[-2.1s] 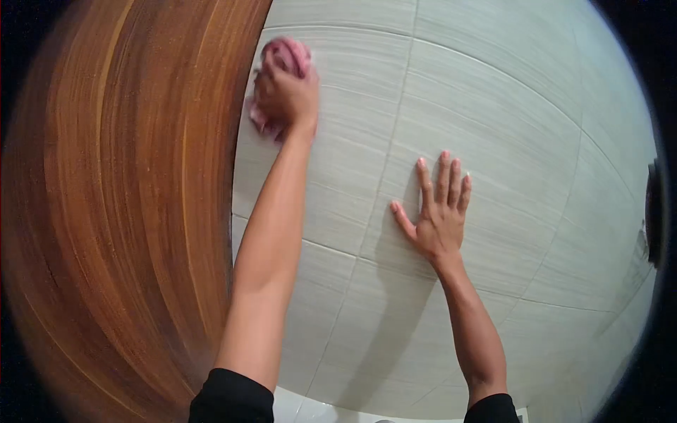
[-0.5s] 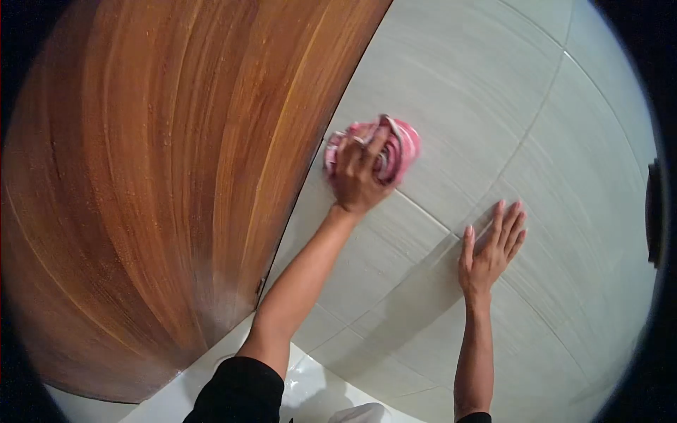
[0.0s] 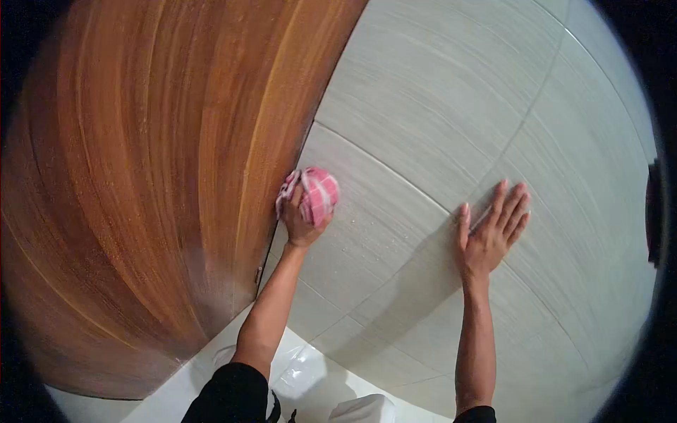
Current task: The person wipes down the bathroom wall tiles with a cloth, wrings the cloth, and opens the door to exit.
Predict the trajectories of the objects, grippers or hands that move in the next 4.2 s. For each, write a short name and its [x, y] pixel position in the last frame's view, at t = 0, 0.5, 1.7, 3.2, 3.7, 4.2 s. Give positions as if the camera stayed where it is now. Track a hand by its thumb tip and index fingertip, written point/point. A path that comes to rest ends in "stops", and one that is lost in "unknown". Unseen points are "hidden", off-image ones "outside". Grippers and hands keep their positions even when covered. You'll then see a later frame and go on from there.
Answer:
pink checked cloth: [311, 195] [371, 209] [413, 249] [279, 251] [346, 240] [312, 277]
left hand: [332, 207]/[303, 178] [390, 222]/[383, 195] [427, 259]/[430, 241] [296, 244]/[267, 244] [373, 247]/[338, 224] [318, 267]/[296, 279]

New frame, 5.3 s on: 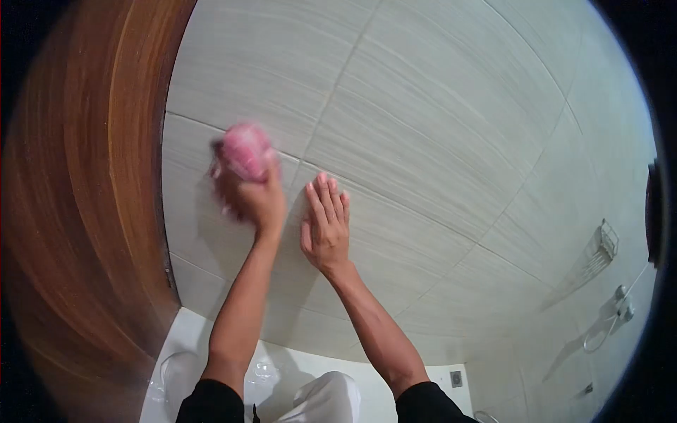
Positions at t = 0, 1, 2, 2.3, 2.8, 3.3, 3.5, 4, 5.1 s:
pink checked cloth: [244, 161] [364, 194] [270, 278] [326, 306] [261, 295] [254, 290] [244, 282] [217, 278] [194, 286]
left hand: [270, 152]/[234, 152] [382, 209]/[397, 186] [293, 274]/[265, 273] [336, 314]/[339, 304] [282, 292]/[259, 292] [261, 288]/[250, 293] [261, 278]/[234, 283] [226, 275]/[210, 281] [201, 279]/[188, 288]
right hand: [307, 218]/[312, 186] [408, 262]/[425, 243] unknown

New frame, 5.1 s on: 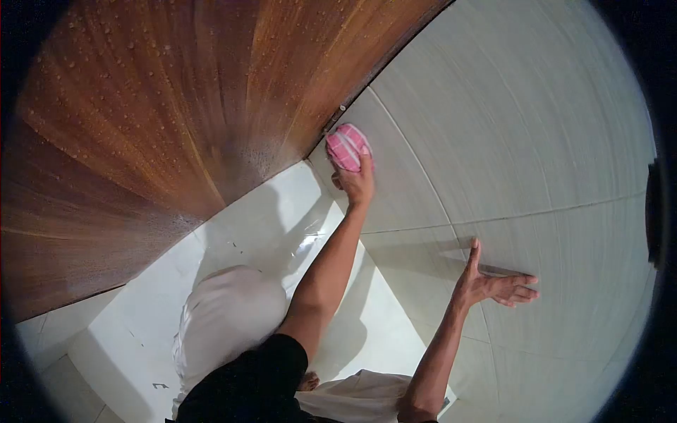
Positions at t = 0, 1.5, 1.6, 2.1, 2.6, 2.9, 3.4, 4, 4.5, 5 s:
pink checked cloth: [348, 147] [434, 205] [418, 206] [360, 150] [362, 129] [339, 162] [414, 179] [403, 169] [353, 216] [401, 240]
left hand: [365, 147]/[337, 144] [453, 222]/[423, 194] [436, 219]/[411, 196] [379, 150]/[369, 148] [384, 144]/[350, 119] [353, 160]/[330, 160] [396, 177]/[401, 162] [429, 183]/[392, 149] [358, 204]/[329, 206] [412, 246]/[382, 232]

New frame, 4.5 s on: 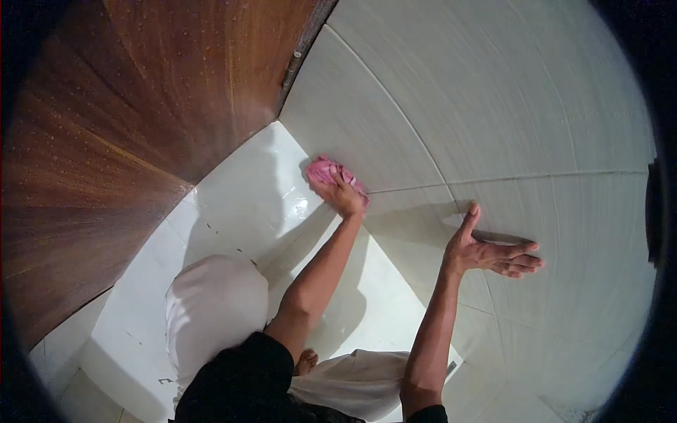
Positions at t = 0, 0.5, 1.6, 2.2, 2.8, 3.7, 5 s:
pink checked cloth: [333, 178] [388, 203] [514, 258] hidden hidden hidden hidden
left hand: [337, 164]/[306, 169] [402, 209]/[365, 194] [521, 265]/[499, 213] unknown

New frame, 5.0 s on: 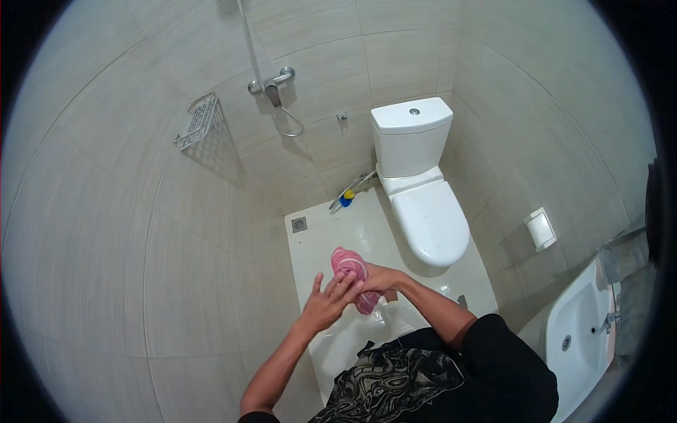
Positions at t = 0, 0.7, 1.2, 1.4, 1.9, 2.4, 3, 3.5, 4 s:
pink checked cloth: [353, 275] [359, 224] [341, 192] [321, 183] [309, 185] [308, 204] [312, 207] [325, 215] [337, 213]
left hand: [343, 299]/[360, 284] [331, 216]/[335, 211] [319, 200]/[319, 202] [316, 193]/[317, 193] [308, 206]/[305, 204] [296, 216]/[282, 211] [299, 199]/[292, 194] [305, 212]/[323, 200] [311, 202]/[312, 198]
right hand: [349, 293]/[339, 279] [336, 219]/[340, 224] [329, 197]/[326, 193] [324, 188]/[323, 178] [330, 174]/[314, 176] [315, 181]/[301, 185] [303, 194]/[293, 195] [310, 212]/[302, 211] [311, 206]/[314, 209]

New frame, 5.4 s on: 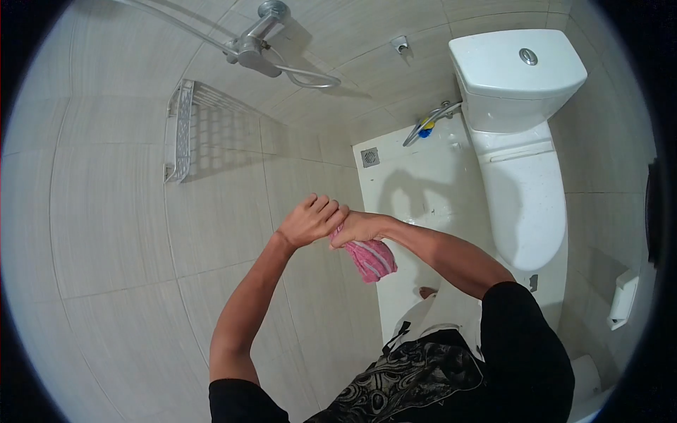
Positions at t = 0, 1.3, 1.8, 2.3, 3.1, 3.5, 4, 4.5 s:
pink checked cloth: [364, 252] [336, 189] [308, 218] [288, 287] outside outside outside outside
left hand: [328, 222]/[339, 209] [341, 212]/[337, 215] [323, 229]/[320, 230] [306, 311]/[309, 301] outside outside outside outside
right hand: [333, 248]/[340, 245] [326, 195]/[324, 189] [301, 207]/[300, 197] [289, 271]/[274, 260] outside outside outside outside

